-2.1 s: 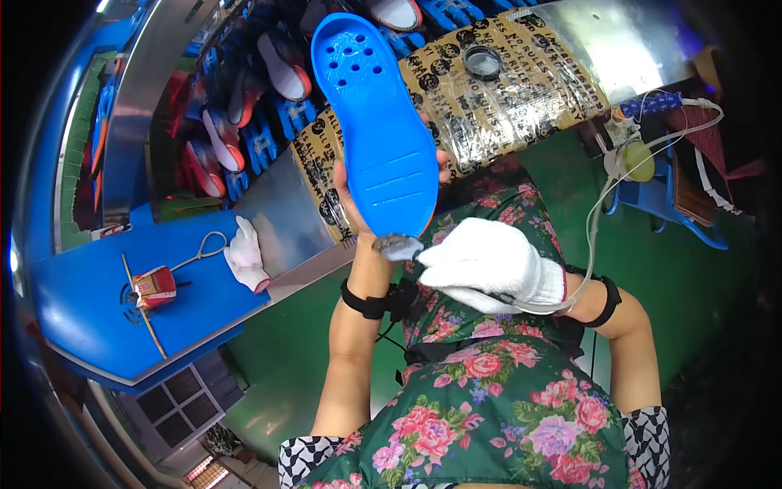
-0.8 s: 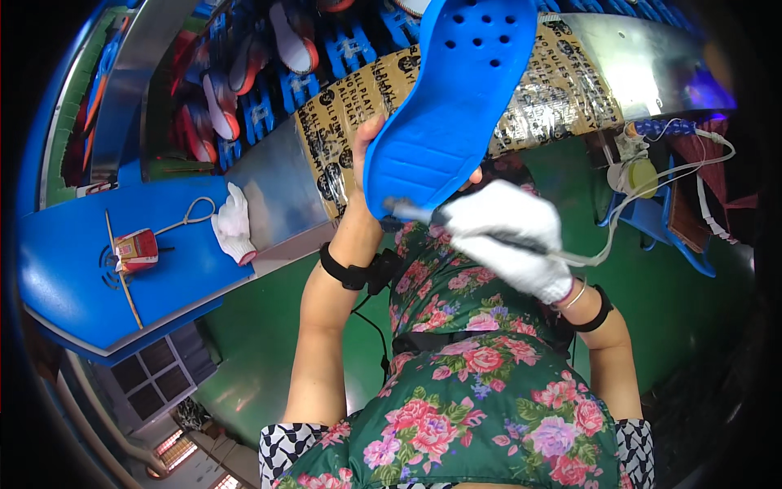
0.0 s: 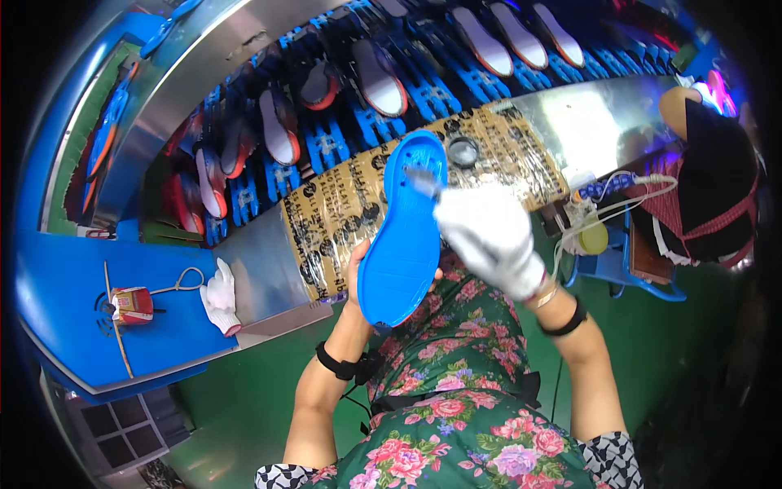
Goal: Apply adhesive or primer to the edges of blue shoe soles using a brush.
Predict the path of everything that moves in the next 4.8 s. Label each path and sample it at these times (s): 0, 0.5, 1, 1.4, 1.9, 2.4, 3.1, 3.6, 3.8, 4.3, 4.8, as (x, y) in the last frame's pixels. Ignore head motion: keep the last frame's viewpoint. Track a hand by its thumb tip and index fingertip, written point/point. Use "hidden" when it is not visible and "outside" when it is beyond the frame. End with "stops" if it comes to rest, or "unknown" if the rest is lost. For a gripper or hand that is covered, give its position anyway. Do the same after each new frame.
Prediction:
glue brush with feed tube: (441, 194) (459, 240) (423, 252) (457, 222) (493, 206) (474, 213) (428, 205) (409, 198) (390, 262) (407, 233) (392, 296)
blue shoe sole: (404, 232) (200, 224) (125, 91) (125, 91) (125, 91) (125, 91) (125, 91) (125, 91) (125, 91) hidden hidden
blue shoe sole: hidden outside outside outside outside outside (406, 248) (412, 254) (413, 240) (396, 256) (377, 249)
left hand: (358, 235)/(420, 229) (149, 306)/(224, 196) (113, 118)/(137, 98) outside outside outside (360, 227)/(417, 214) (347, 248)/(397, 211) (356, 255)/(404, 223) (333, 256)/(384, 215) (312, 259)/(372, 218)
right hand: (451, 225)/(443, 214) (479, 248)/(476, 230) (437, 251)/(436, 240) (472, 223)/(469, 213) (505, 208)/(501, 199) (488, 213)/(482, 202) (452, 215)/(444, 195) (432, 229)/(424, 211) (412, 282)/(400, 266) (426, 270)/(417, 253) (417, 312)/(407, 302)

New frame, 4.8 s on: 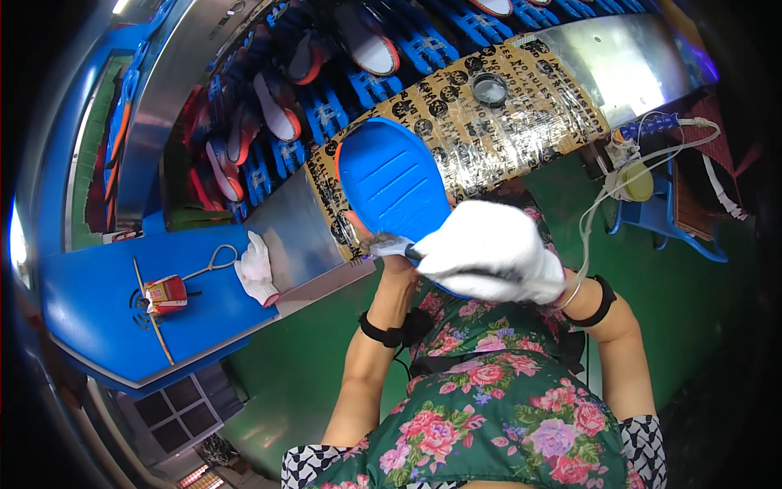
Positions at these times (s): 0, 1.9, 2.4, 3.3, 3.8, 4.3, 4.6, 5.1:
glue brush with feed tube: (415, 252) (442, 263) (438, 294) (452, 198) (432, 170) (423, 185) (422, 207) (430, 191)
blue shoe sole: (403, 202) (387, 173) (415, 188) (405, 224) (425, 197) (429, 197) (417, 186) (389, 164)
left hand: (337, 220)/(396, 169) (310, 166)/(405, 133) (345, 149)/(430, 145) (351, 235)/(414, 215) (378, 225)/(459, 193) (402, 221)/(445, 194) (396, 215)/(447, 184) (363, 193)/(424, 146)
right hand: (445, 269)/(432, 258) (459, 288)/(448, 282) (464, 315)/(450, 307) (471, 199)/(463, 185) (458, 198)/(453, 178) (453, 205)/(447, 194) (450, 229)/(443, 215) (454, 224)/(442, 209)

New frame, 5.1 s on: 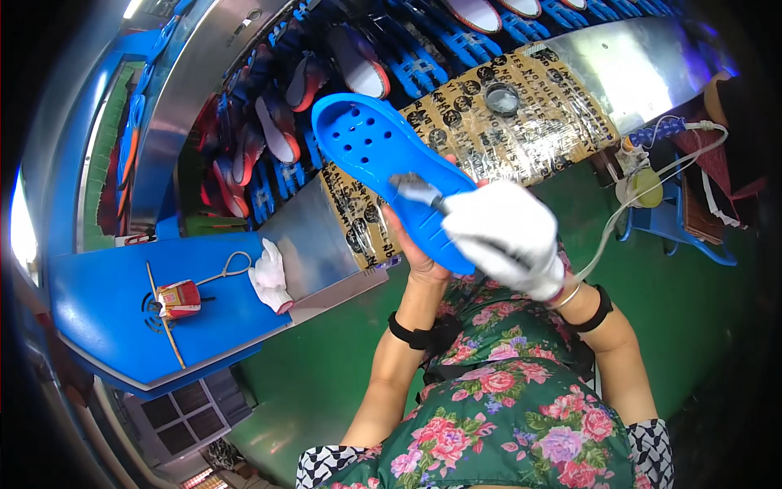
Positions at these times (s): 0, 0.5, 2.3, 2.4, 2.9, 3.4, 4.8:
glue brush with feed tube: (442, 204) (436, 267) (451, 261) (460, 272) (495, 189) (464, 210) (531, 164)
blue shoe sole: (401, 177) (392, 177) (440, 150) (430, 158) (367, 179) (130, 116) (130, 116)
left hand: (376, 206)/(435, 158) (359, 203)/(425, 151) (381, 175)/(454, 153) (380, 180)/(449, 161) (311, 228)/(384, 175) (126, 185)/(149, 127) unknown
right hand: (466, 236)/(454, 221) (461, 280)/(452, 273) (476, 267)/(473, 256) (478, 278)/(474, 264) (515, 200)/(510, 182) (481, 208)/(476, 196) (546, 168)/(540, 157)

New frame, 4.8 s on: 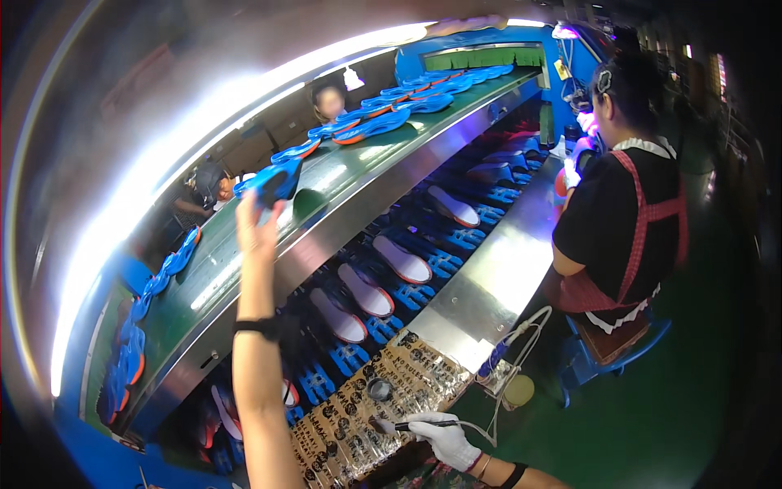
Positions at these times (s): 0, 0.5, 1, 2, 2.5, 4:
glue brush with feed tube: (402, 427) (382, 415) (331, 439) (326, 467) (338, 464) outside
blue shoe sole: (270, 185) (217, 374) (332, 449) (343, 452) (343, 461) (315, 450)
left hand: (249, 195)/(247, 189) (230, 388)/(225, 367) (304, 455)/(341, 429) (318, 469)/(352, 442) (309, 471)/(335, 445) (280, 455)/(328, 436)
right hand: (413, 426)/(409, 420) (395, 414)/(389, 407) (345, 447)/(340, 435) (347, 481)/(333, 475) (357, 478)/(347, 470) outside

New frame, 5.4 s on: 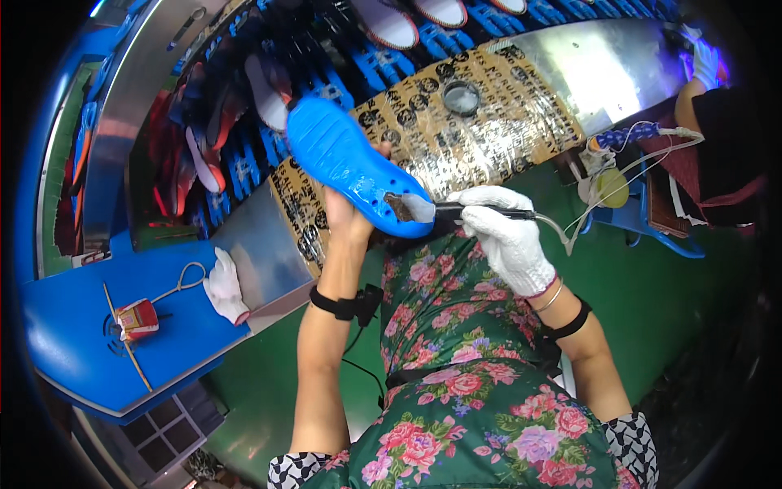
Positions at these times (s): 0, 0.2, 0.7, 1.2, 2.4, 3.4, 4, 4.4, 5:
glue brush with feed tube: (447, 211) (438, 202) (413, 195) (396, 160) (394, 244) (410, 278) (414, 276) (417, 288) (464, 162)
blue shoe sole: (356, 167) (342, 181) (389, 208) (403, 202) (363, 163) (370, 157) (397, 163) (417, 168) (421, 178)
left hand: (323, 157)/(373, 139) (293, 207)/(328, 169) (350, 241)/(414, 207) (366, 246)/(426, 208) (327, 212)/(398, 152) (315, 201)/(393, 145) (316, 178)/(408, 150) (330, 177)/(417, 156) (357, 196)/(427, 176)
right hand: (467, 217)/(460, 199) (459, 204)/(449, 190) (433, 207)/(426, 184) (424, 210)/(397, 186) (417, 269)/(407, 257) (435, 291)/(429, 279) (438, 301)/(423, 298) (440, 309)/(432, 304) (484, 180)/(482, 167)

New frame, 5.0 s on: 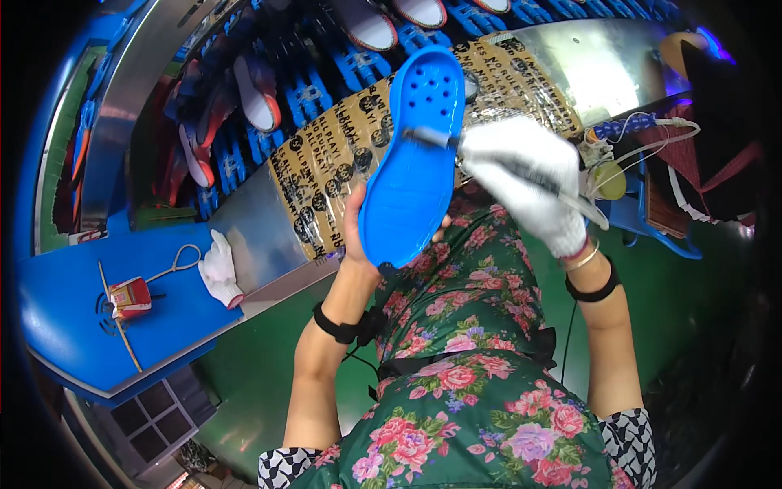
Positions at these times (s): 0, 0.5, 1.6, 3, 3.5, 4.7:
glue brush with feed tube: (456, 143) (435, 245) (450, 161) (528, 127) (490, 135) (386, 140)
blue shoe sole: (413, 159) (332, 167) (69, 114) stops
left hand: (350, 178)/(421, 162) (285, 207)/(357, 169) unknown
right hand: (476, 161)/(474, 147) (453, 254)/(448, 230) (470, 162)/(464, 151) (545, 134)/(536, 121) (505, 141)/(498, 129) (415, 161)/(405, 134)

